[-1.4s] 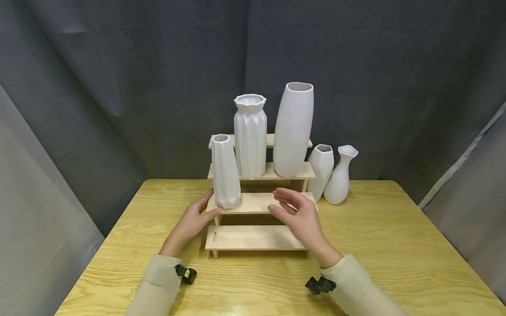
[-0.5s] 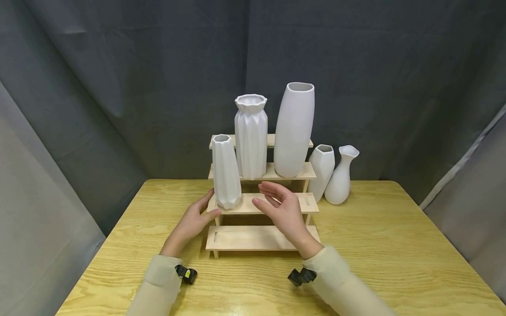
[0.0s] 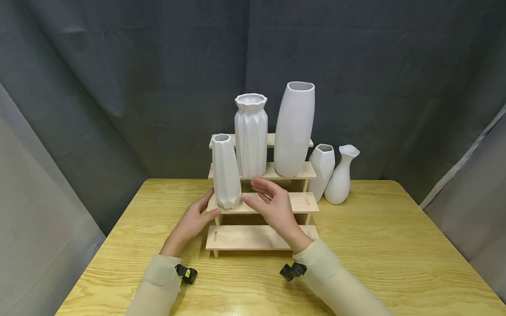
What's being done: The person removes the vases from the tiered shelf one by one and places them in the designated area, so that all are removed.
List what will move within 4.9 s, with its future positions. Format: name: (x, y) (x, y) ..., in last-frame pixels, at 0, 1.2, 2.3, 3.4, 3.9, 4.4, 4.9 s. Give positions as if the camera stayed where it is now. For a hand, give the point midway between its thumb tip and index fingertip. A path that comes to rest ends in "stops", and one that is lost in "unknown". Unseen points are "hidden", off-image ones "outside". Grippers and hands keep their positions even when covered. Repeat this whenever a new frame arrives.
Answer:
small tapered faceted white vase: (226, 172) (226, 172) (226, 172) (236, 178) (242, 184) (248, 192) (259, 197)
right hand: (258, 188) (244, 184) (234, 180) (245, 186) (251, 192) (257, 202) (267, 206)

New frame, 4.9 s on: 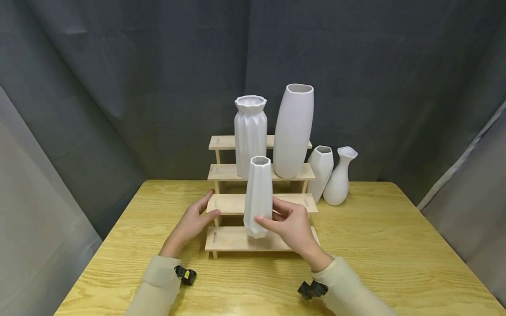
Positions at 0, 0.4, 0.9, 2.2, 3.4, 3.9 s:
small tapered faceted white vase: (259, 197) (267, 201) (276, 203) (313, 203) (335, 203) (341, 199)
right hand: (267, 207) (275, 209) (284, 211) (318, 212) (339, 212) (345, 208)

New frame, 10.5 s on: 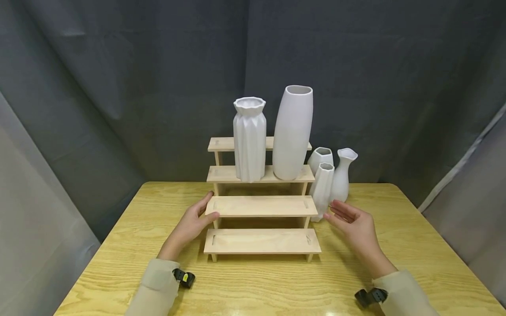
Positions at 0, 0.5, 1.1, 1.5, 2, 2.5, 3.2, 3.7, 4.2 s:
right hand: (334, 205) (334, 207) (333, 201) (329, 196) (326, 188) (321, 180) (316, 170) (313, 164) (311, 156)

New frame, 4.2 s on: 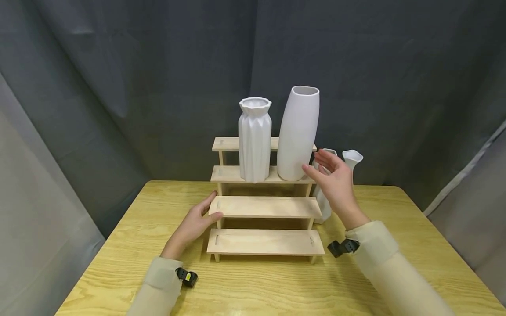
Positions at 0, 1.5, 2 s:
right hand: (317, 157) (305, 137) (302, 137)

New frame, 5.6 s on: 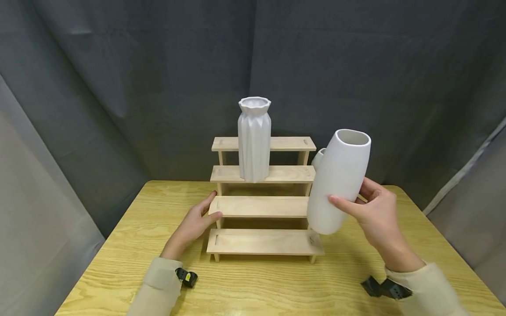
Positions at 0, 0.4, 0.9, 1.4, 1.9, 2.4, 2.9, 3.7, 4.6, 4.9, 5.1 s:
tall smooth white oval vase: (338, 182) (348, 186) (357, 191) (364, 195) (364, 196) (363, 194) (361, 192) (357, 191) stops
right hand: (343, 185) (351, 189) (360, 193) (367, 197) (369, 196) (367, 194) (365, 192) (361, 190) stops

